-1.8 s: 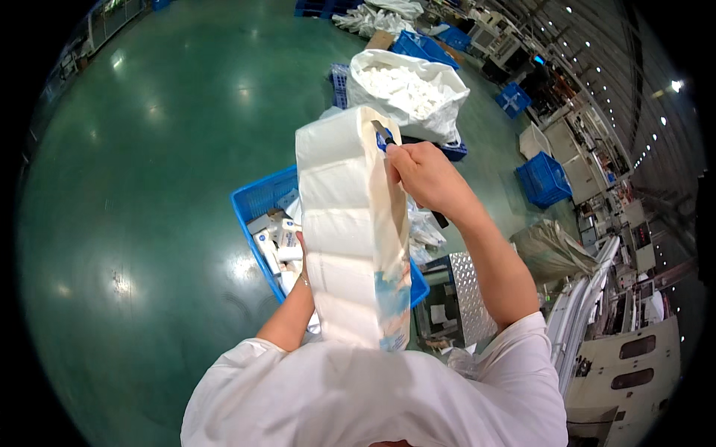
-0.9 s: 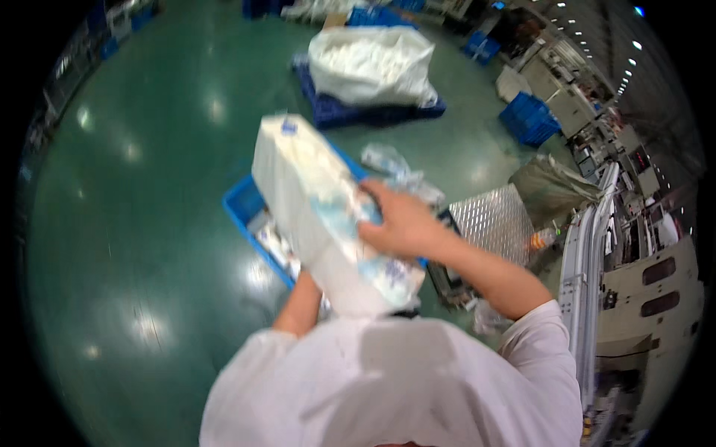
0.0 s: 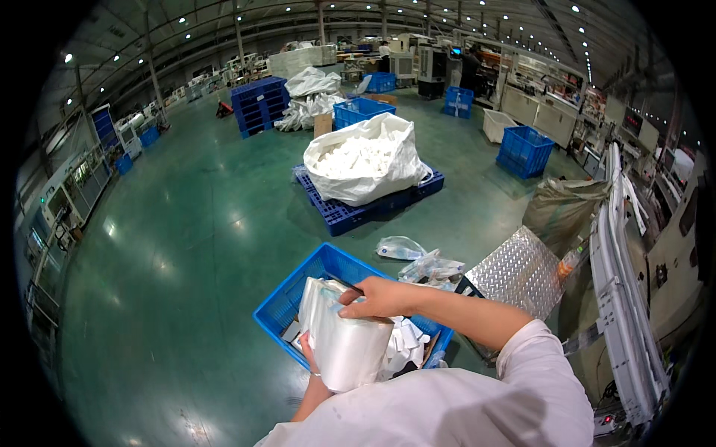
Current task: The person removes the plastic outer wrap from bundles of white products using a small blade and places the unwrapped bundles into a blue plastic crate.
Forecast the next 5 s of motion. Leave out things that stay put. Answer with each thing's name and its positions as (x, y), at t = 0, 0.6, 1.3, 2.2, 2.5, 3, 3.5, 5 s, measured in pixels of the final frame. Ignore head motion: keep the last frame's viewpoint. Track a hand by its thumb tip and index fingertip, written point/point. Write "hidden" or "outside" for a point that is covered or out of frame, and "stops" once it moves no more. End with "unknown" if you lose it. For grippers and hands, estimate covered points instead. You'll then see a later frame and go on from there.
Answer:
black-handled utility knife: (349, 287) (371, 282) (313, 305) (399, 326) (398, 336) (379, 349) (367, 326) (421, 328)
printed plastic pack of paper rolls: (341, 333) (320, 326) (335, 350) (351, 347) (380, 371) (380, 368) (377, 350) (352, 350)
left hand: (307, 332)/(330, 315) (287, 333)/(307, 311) (317, 317)/(324, 310) (339, 353)/(330, 361) (365, 378)/(350, 366) (368, 390)/(349, 371) (351, 337)/(345, 342) (268, 324)/(271, 332)
right hand: (345, 312)/(345, 307) (353, 299)/(357, 306) (322, 328)/(338, 324) (395, 352)/(410, 333) (398, 359)/(405, 341) (389, 377)/(384, 345) (374, 337)/(375, 327) (410, 309)/(410, 315)

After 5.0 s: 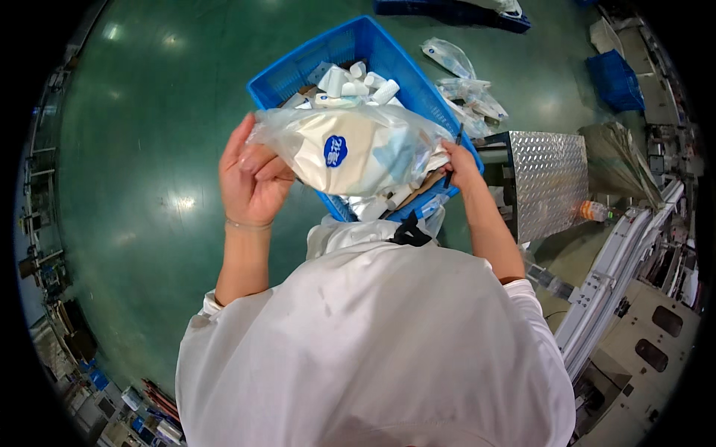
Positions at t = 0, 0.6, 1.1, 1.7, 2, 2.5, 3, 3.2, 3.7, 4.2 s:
black-handled utility knife: (445, 168) (452, 163) (514, 154) (460, 103) (461, 103) (455, 104) (450, 98) (449, 98) (443, 95) (421, 88)
printed plastic pack of paper rolls: (354, 149) (375, 108) (488, 100) (474, 95) stops
printed plastic pack of paper rolls: (342, 106) (342, 106) (342, 106) (342, 106) (341, 111) (359, 108) (395, 165) (400, 172) (369, 177) (340, 97)
left hand: (240, 118)/(239, 135) (305, 21)/(310, 39) (329, 54)/(339, 62) (326, 113)/(316, 101) (324, 114)/(318, 98) (342, 130)/(334, 115) (318, 186)/(330, 161) (314, 195)/(333, 165) (291, 131)/(282, 84) (288, 88)/(324, 72)
right hand: (444, 139)/(441, 146) (448, 133)/(444, 139) (529, 153)/(519, 148) (455, 101)/(457, 107) (456, 100)/(457, 107) (451, 103)/(454, 109) (447, 100)/(448, 99) (411, 138)/(407, 135) (404, 173)/(388, 182) (399, 90)/(397, 78)

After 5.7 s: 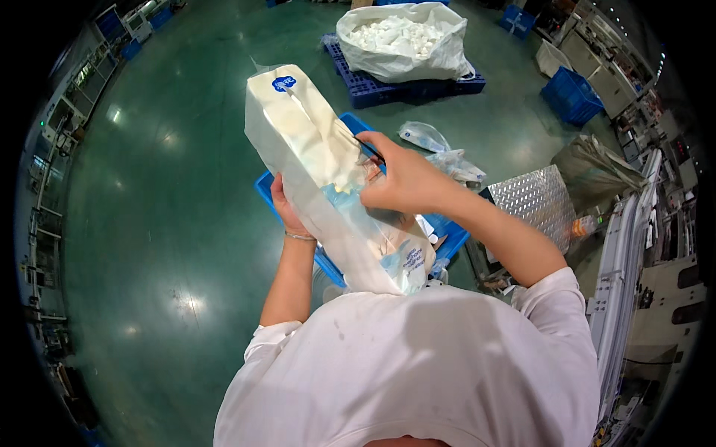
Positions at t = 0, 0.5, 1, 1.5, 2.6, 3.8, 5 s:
black-handled utility knife: (373, 155) (343, 103) (352, 129) (363, 168) (366, 163) (394, 185) (444, 150)
printed plastic pack of paper rolls: (333, 184) (343, 178) (350, 182) (338, 192) (360, 199) (338, 203) (367, 220)
left hand: (281, 174)/(296, 159) (290, 177)/(314, 160) (290, 178)/(318, 160) (291, 184)/(315, 169) (317, 173)/(343, 166) (310, 92)/(314, 123) (303, 172)/(295, 195)
right hand: (372, 197)/(368, 143) (328, 139)/(340, 125) (340, 159)/(351, 157) (359, 189)/(360, 173) (355, 187)/(362, 186) (380, 208)/(379, 189) (418, 161)/(433, 178)

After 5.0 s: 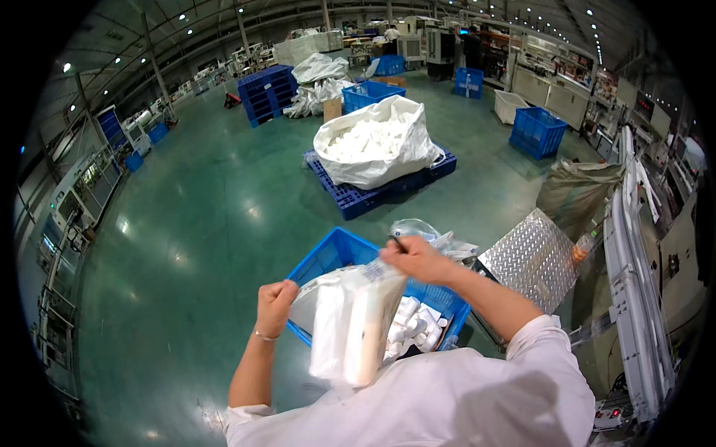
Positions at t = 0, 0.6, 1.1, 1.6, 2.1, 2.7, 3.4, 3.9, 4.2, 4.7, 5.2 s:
black-handled utility knife: (398, 245) (396, 300) (391, 308) (375, 338) (387, 299) (356, 236) (418, 283) (434, 301) (435, 290) (460, 259) (408, 266)
printed plastic pack of paper rolls: (352, 315) (371, 352) (384, 358) (380, 355) (385, 331) (347, 290) (348, 286) (368, 299) (365, 314) (450, 224) (418, 236)
left hand: (296, 286)/(293, 304) (352, 344)/(348, 338) (362, 347)/(343, 358) (352, 329)/(342, 338) (358, 329)/(351, 322) (336, 342)/(350, 345) (260, 303)/(267, 302) (274, 293)/(273, 292) (284, 319)/(290, 315) (310, 294)/(317, 296) (317, 303)/(309, 302)
right hand: (379, 260)/(397, 269) (383, 321)/(403, 312) (376, 331)/(389, 314) (383, 367)/(373, 329) (381, 311)/(379, 297) (337, 261)/(320, 253) (410, 254)/(408, 260) (419, 282)/(419, 286) (422, 285)/(420, 289) (468, 237)/(461, 242) (403, 267)/(412, 265)

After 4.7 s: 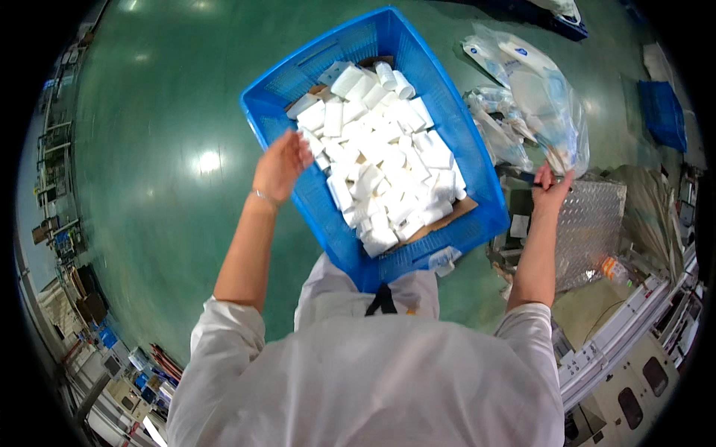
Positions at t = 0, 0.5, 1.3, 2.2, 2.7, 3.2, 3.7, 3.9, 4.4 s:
black-handled utility knife: (535, 179) (466, 118) (467, 121) (342, 226) (429, 252) (612, 305) (412, 403) (378, 379) (437, 311)
printed plastic pack of paper rolls: (545, 103) (500, 78) stops
printed plastic pack of paper rolls: (358, 86) (358, 86) (382, 114) (329, 387) (387, 248) (407, 208) (373, 236) (336, 227) (331, 248)
left hand: (288, 133)/(302, 136) (317, 105)/(307, 98) (375, 163)/(375, 166) (107, 411)/(107, 390) (178, 141)/(260, 115) (297, 149)/(377, 115) (255, 196)/(331, 160) (231, 193)/(285, 157) (226, 200)/(290, 153)
right hand: (565, 167)/(552, 162) (460, 115)/(472, 120) (460, 117)/(470, 121) (342, 251)/(345, 250) (440, 228)/(406, 228) (563, 319)/(536, 310) (418, 419)/(441, 393) (377, 399)/(404, 393) (389, 347)/(448, 279)

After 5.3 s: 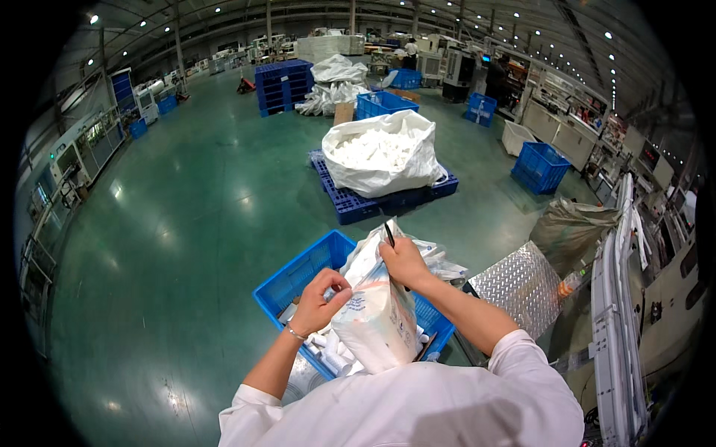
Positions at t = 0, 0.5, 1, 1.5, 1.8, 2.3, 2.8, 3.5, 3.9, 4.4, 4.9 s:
black-handled utility knife: (390, 237) (397, 237) (396, 246) (375, 271) (369, 308) (398, 336) (390, 349) (377, 342) (358, 332) (336, 268) (395, 215)
printed plastic pack of paper rolls: (375, 299) (364, 289) (362, 294) (368, 312) (359, 310) (358, 338) (354, 345) (356, 337) (355, 337) (313, 303) (338, 278)
left hand: (348, 291)/(345, 291) (361, 313)/(343, 307) (358, 319)/(336, 317) (379, 312)/(363, 317) (349, 321)/(335, 326) (332, 357)/(319, 349) (344, 359)/(322, 361) (353, 370)/(337, 343) (345, 324)/(339, 325) (295, 337)/(308, 342) (291, 329)/(300, 326)
right hand: (383, 245)/(384, 255) (386, 244)/(386, 260) (382, 258)/(382, 274) (363, 289)/(364, 290) (363, 320)/(378, 315) (392, 353)/(411, 335) (369, 356)/(383, 349) (369, 352)/(381, 336) (359, 334)/(359, 313) (314, 289)/(303, 285) (379, 211)/(366, 208)

